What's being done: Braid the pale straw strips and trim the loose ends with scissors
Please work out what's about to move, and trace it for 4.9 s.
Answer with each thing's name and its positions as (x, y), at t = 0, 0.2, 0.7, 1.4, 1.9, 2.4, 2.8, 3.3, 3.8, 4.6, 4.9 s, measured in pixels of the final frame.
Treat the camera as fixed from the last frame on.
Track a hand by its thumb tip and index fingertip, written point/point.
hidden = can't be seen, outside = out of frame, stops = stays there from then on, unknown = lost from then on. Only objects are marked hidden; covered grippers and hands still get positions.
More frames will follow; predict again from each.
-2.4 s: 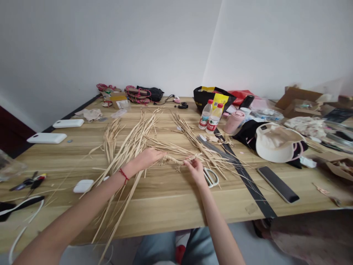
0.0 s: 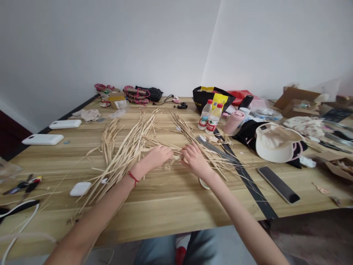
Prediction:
braided pale straw bundle: (175, 156) (175, 154) (172, 154) (173, 155) (172, 155) (177, 160) (177, 163) stops
left hand: (168, 157)/(169, 158) (168, 156)/(169, 156) (168, 155)/(167, 155) (170, 157)/(167, 157) (169, 156)/(168, 156) (174, 161)/(175, 160) (174, 165)/(177, 164) (177, 167)/(176, 166) (177, 166)/(174, 166) stops
right hand: (182, 160)/(180, 154) (177, 157)/(176, 160) (175, 157)/(177, 157) (176, 157)/(178, 158) (179, 156)/(179, 150) (177, 167)/(178, 164) (176, 170)/(177, 170) (181, 169)/(181, 165) (183, 170)/(185, 171) (192, 164)/(193, 161) (191, 158)/(191, 154)

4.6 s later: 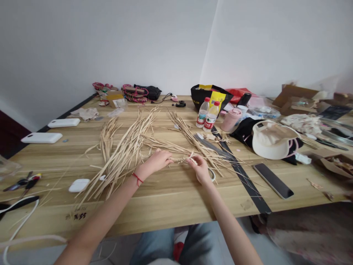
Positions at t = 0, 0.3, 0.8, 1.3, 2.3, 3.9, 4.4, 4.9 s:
right hand: (188, 161)/(189, 158) (187, 155)/(187, 151) (180, 160)/(186, 166) (177, 166)/(183, 168) (176, 152)/(182, 154) (179, 156)/(180, 164) stops

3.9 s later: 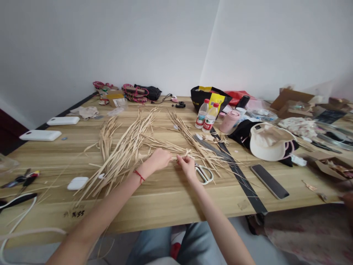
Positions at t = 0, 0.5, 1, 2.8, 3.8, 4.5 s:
braided pale straw bundle: (173, 158) (174, 159) (172, 158) (167, 160) stops
right hand: (178, 156)/(179, 164) (177, 156)/(178, 163) (178, 156)/(180, 162) (170, 161)/(170, 161) stops

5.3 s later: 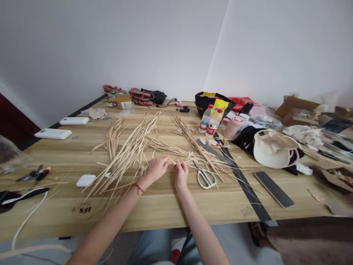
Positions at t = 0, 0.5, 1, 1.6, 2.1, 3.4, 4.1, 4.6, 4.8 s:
left hand: (171, 162)/(172, 164) (175, 167)/(174, 166) (174, 164)/(173, 156) (160, 166)/(156, 159) (166, 156)/(170, 154) (168, 163)/(167, 159) (170, 166)/(168, 165) stops
right hand: (178, 162)/(178, 165) (181, 162)/(179, 167) (183, 163)/(180, 166) (183, 163)/(181, 164) (180, 165)/(181, 161) (183, 164)/(184, 159) (179, 166)/(181, 160) stops

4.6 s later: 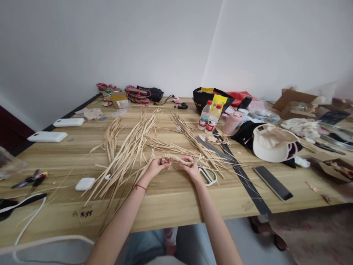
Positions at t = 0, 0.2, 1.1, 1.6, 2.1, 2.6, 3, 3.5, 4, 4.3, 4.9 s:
left hand: (171, 165)/(169, 162) (171, 165)/(169, 162) (170, 164)/(169, 163) (164, 161)/(168, 159) (164, 159)/(168, 162) (169, 164)/(169, 161) (170, 166)/(167, 163) stops
right hand: (180, 165)/(181, 159) (180, 164)/(181, 159) (181, 164)/(180, 161) (182, 164)/(180, 161) (182, 164)/(180, 161) (182, 164)/(181, 161) (181, 165)/(179, 163) (182, 164)/(181, 161) (185, 163)/(184, 159) stops

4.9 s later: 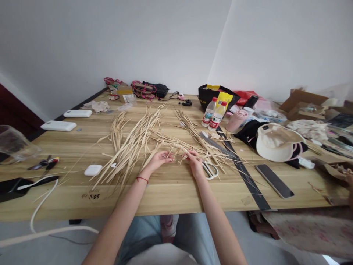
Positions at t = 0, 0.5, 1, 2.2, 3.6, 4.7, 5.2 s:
left hand: (172, 160)/(172, 156) (171, 157)/(174, 154) (169, 153)/(170, 153) (170, 156)/(169, 153) (173, 155)/(173, 154) (172, 152)/(171, 159) (170, 154)/(170, 160)
right hand: (189, 155)/(188, 152) (188, 155)/(186, 154) (183, 158)/(182, 157) (187, 156)/(189, 149) (181, 157)/(179, 157) (186, 154)/(180, 159) (183, 155)/(181, 157)

